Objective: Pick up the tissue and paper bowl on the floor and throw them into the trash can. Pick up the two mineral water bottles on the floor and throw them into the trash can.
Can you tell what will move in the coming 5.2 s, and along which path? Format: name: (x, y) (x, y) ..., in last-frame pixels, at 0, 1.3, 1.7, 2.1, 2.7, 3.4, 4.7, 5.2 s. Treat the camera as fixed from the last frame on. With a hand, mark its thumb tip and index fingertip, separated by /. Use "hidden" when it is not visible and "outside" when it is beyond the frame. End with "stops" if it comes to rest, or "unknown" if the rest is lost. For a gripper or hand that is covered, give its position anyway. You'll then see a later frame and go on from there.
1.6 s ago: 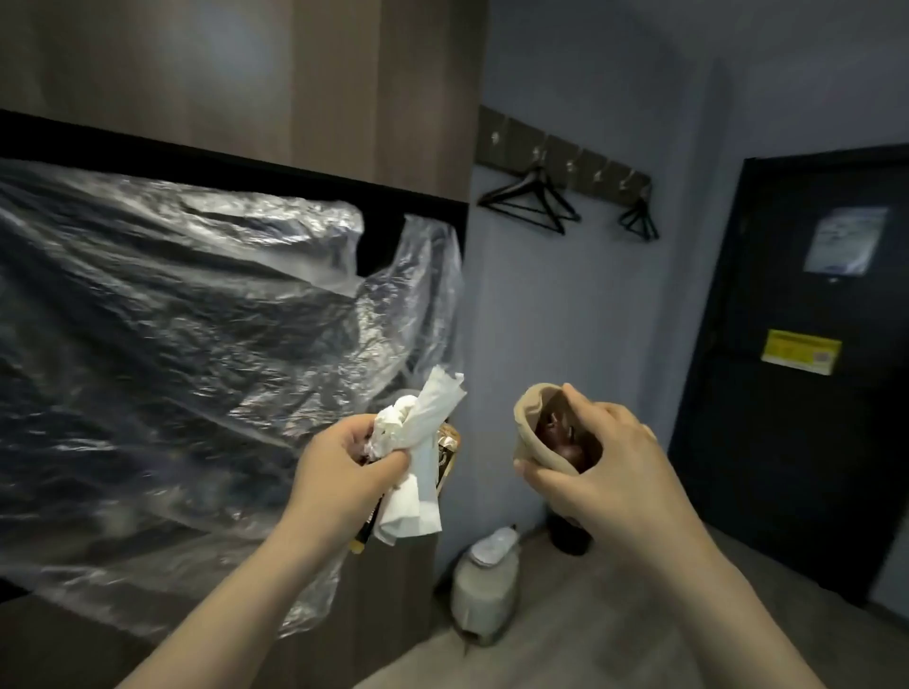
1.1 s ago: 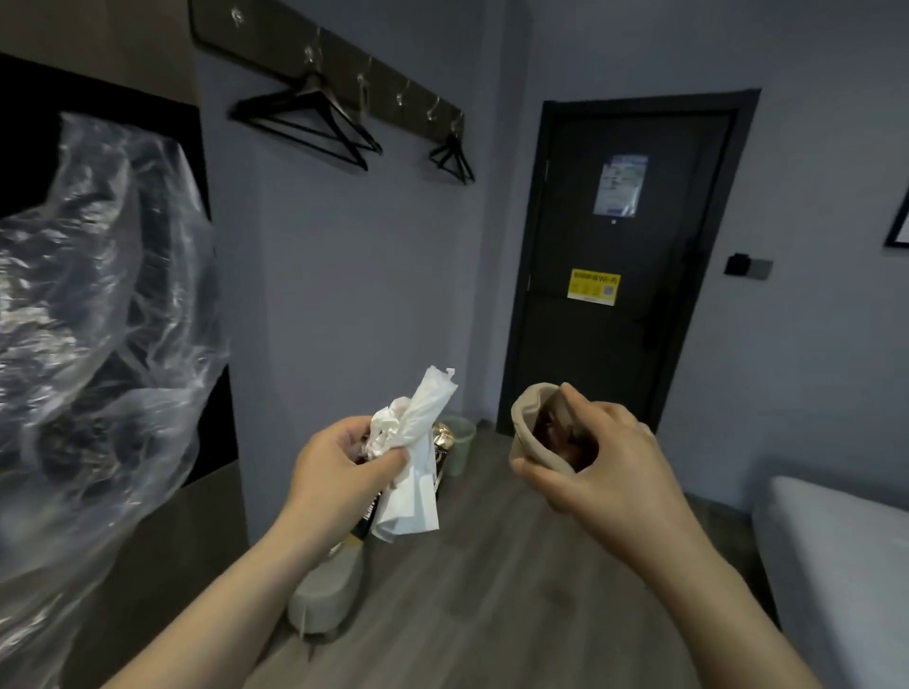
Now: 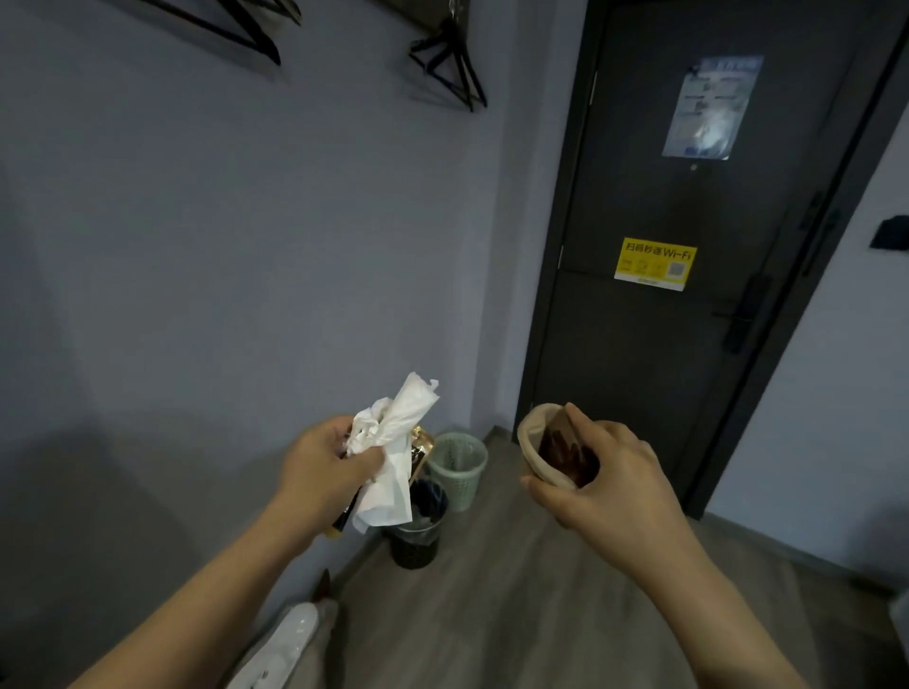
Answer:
crumpled white tissue with wrapper: (389, 455) (402, 441) (402, 464) (406, 495) (407, 525) (411, 528) (411, 528) hidden
crushed brown paper bowl: (557, 448) (486, 358) (479, 361) (469, 397) (461, 448) (425, 470) (465, 359) hidden
left hand: (381, 457)/(389, 442) (420, 370)/(417, 371) (428, 379)/(424, 382) (420, 410)/(420, 404) (422, 454)/(411, 459) (402, 471)/(399, 473) (416, 340)/(405, 340) (394, 357)/(376, 356)
right hand: (523, 477)/(560, 396) (477, 356)/(483, 347) (478, 356)/(474, 352) (466, 386)/(463, 383) (456, 432)/(455, 431) (426, 466)/(425, 449) (432, 321)/(420, 319) (404, 323)/(382, 319)

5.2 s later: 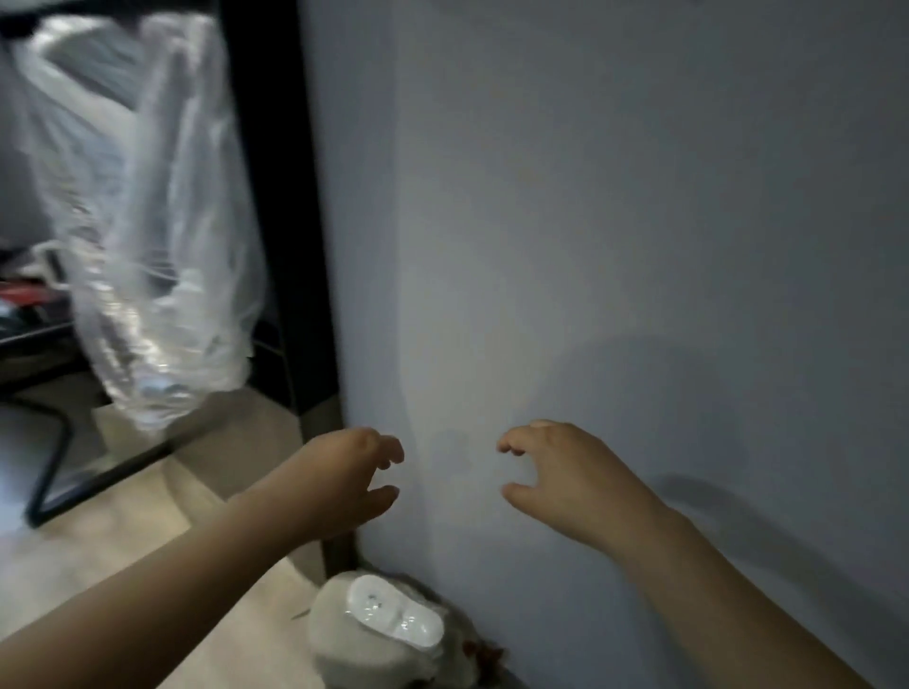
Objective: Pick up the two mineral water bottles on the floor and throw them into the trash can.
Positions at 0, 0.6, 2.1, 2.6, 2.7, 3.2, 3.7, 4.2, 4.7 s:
left hand: (403, 487)/(408, 460) outside outside outside outside outside outside outside outside
right hand: (497, 477)/(488, 437) outside outside outside outside outside outside outside outside

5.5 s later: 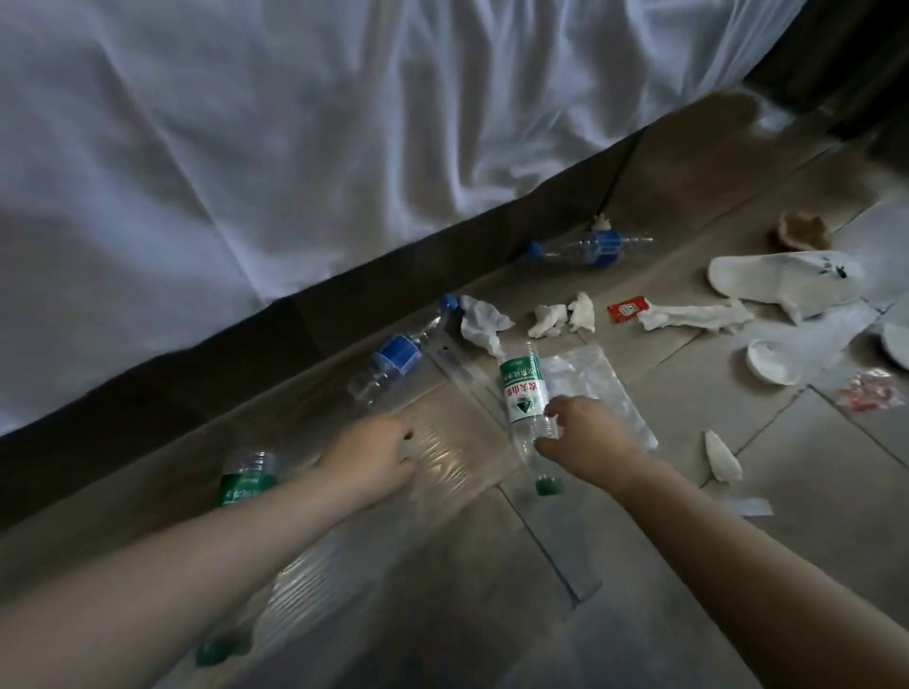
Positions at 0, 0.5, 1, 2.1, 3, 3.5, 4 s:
green-label water bottle: (530, 415) (529, 419) (520, 422) (419, 504) (507, 460) outside hidden
green-label water bottle: (239, 533) (239, 533) (239, 533) (244, 542) (373, 466) (560, 458) hidden
left hand: (415, 452)/(414, 433) (437, 465)/(429, 446) (379, 485)/(375, 463) (264, 558)/(220, 491) (407, 482)/(364, 457) (690, 507)/(579, 428) unknown
right hand: (535, 441)/(545, 413) (516, 437)/(548, 409) (497, 439)/(530, 406) (396, 531)/(421, 481) (481, 470)/(509, 444) outside unknown

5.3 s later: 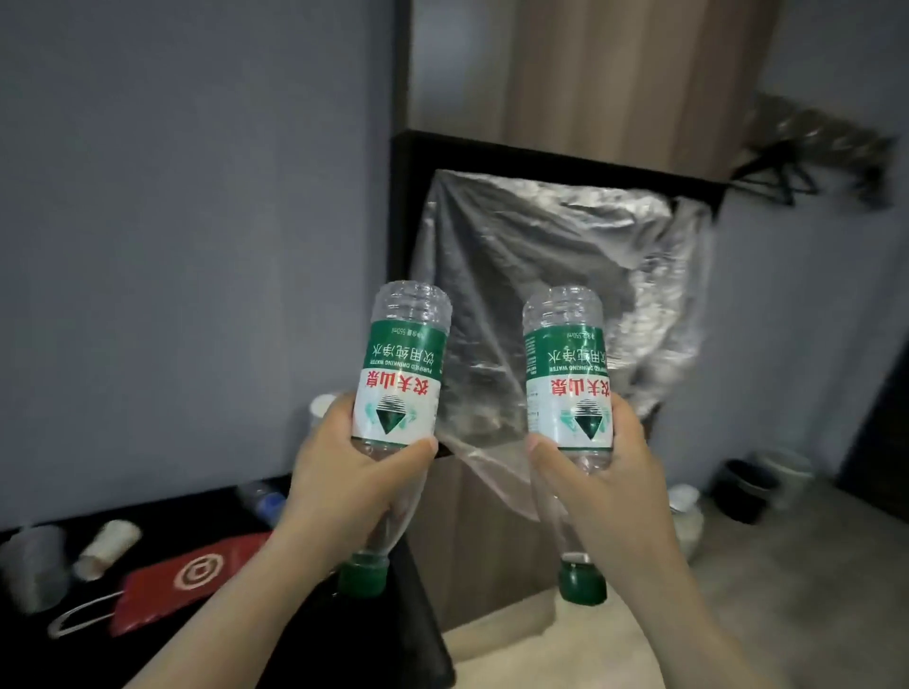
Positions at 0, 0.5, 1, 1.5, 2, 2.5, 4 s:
green-label water bottle: (572, 438) outside outside outside outside outside outside
green-label water bottle: (393, 433) (793, 441) outside (875, 383) outside outside (840, 367)
left hand: (432, 445)/(400, 412) outside/(832, 418) outside outside/(896, 364) outside outside (856, 363)/(846, 360)
right hand: (533, 442)/(571, 396) outside outside outside outside outside (905, 368)/outside

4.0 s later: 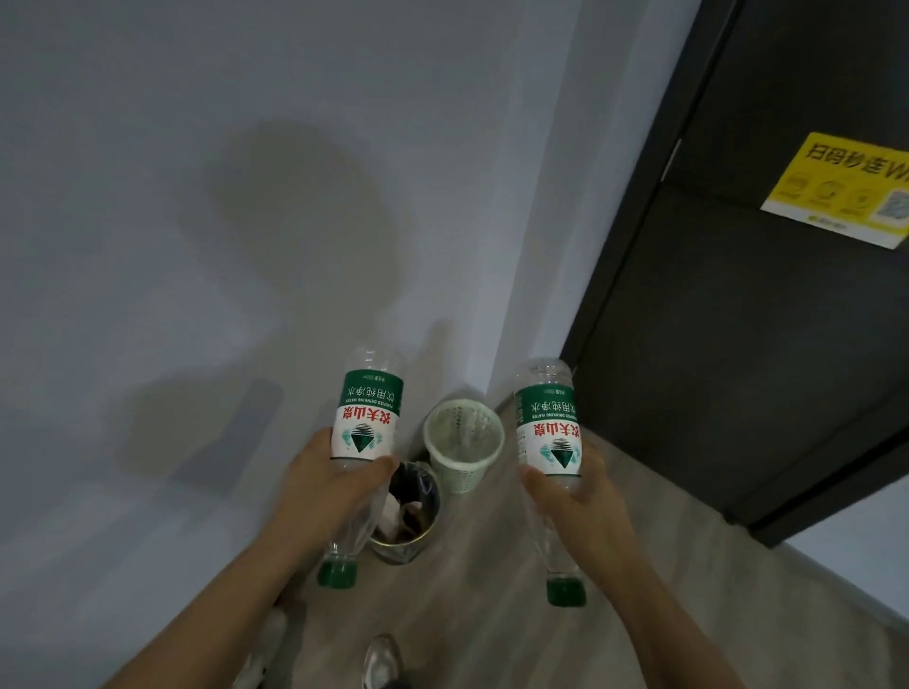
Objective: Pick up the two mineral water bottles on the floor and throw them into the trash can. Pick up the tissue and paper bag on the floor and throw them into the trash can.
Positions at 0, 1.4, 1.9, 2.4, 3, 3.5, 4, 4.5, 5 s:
green-label water bottle: (552, 473) (557, 351) (536, 395) (514, 417) (479, 400) (478, 396) (478, 396) hidden hidden
green-label water bottle: (361, 460) (470, 359) (465, 398) (465, 408) (465, 408) (465, 408) (465, 408) hidden hidden
left hand: (390, 461)/(368, 445) (482, 355)/(464, 351) (482, 392)/(459, 406) (462, 423)/(448, 423) (448, 421)/(440, 419) (442, 392)/(436, 389) (459, 329)/(446, 325) (392, 289)/(363, 278) (247, 637)/(154, 659)
right hand: (523, 468)/(555, 438) (544, 355)/(554, 348) (529, 395)/(543, 396) (508, 415)/(520, 421) (477, 410)/(486, 402) (491, 391)/(493, 384) (500, 316)/(492, 309) (423, 254)/(397, 246) (270, 484)/(163, 501)

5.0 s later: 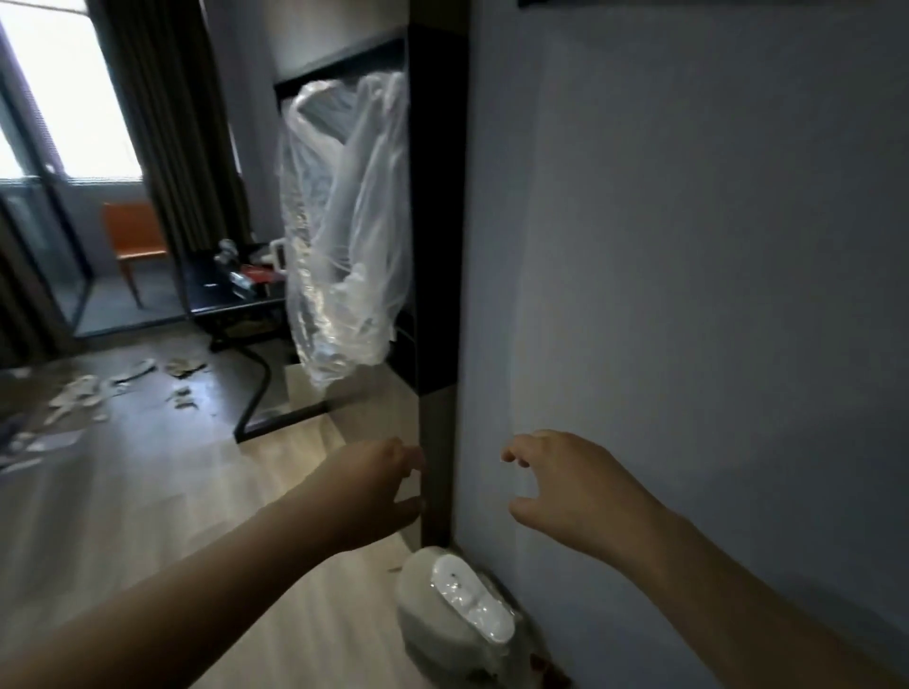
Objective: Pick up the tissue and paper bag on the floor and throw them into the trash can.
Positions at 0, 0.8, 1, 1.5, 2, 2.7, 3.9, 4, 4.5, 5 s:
left hand: (431, 498)/(434, 466) outside (4, 404)/(2, 390) (0, 360)/outside outside (12, 286)/(13, 284) (51, 264)/(53, 265) (58, 261)/(60, 262) (87, 270)/(87, 272) (122, 317)/(120, 319)
right hand: (502, 492)/(494, 446) (61, 417)/(55, 394) (69, 374)/(60, 355) (61, 337)/(55, 326) (11, 315)/(13, 308) (56, 280)/(57, 277) (87, 261)/(92, 262) (93, 260)/(99, 260) (122, 266)/(126, 268) (150, 308)/(155, 309)

